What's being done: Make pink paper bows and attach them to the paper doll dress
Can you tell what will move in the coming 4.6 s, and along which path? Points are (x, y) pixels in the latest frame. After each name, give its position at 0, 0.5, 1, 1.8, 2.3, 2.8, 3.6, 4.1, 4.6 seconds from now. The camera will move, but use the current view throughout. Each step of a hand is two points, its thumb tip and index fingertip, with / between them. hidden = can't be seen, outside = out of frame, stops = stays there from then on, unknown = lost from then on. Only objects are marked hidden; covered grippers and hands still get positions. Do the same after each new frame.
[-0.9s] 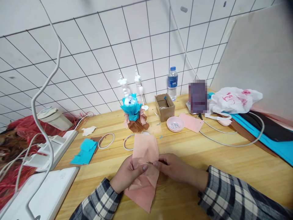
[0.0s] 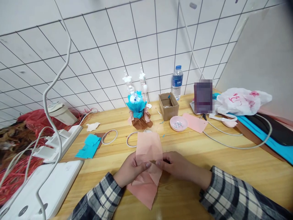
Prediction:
pink paper sheet: (150, 158) (150, 158) (149, 159) (152, 159) (152, 160) (153, 158) (154, 160) stops
left hand: (152, 165)/(154, 160) (152, 164)/(155, 156) (154, 166)/(158, 157) (152, 163)/(156, 154) (154, 166)/(157, 160) (154, 166)/(158, 157) (156, 169)/(161, 157) (156, 169)/(160, 156) (149, 168)/(157, 159)
right hand: (155, 163)/(161, 172) (155, 162)/(155, 163) (155, 164)/(151, 161) (156, 160)/(156, 162) (156, 162)/(154, 161) (156, 162)/(155, 162) (155, 163)/(153, 162) (155, 162)/(151, 159) (155, 163)/(154, 162)

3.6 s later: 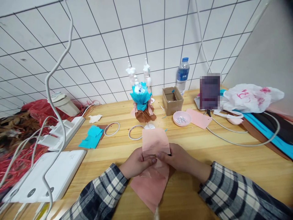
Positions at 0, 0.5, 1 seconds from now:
left hand: (158, 160)/(162, 150) (157, 161)/(162, 149) (150, 160)/(158, 152)

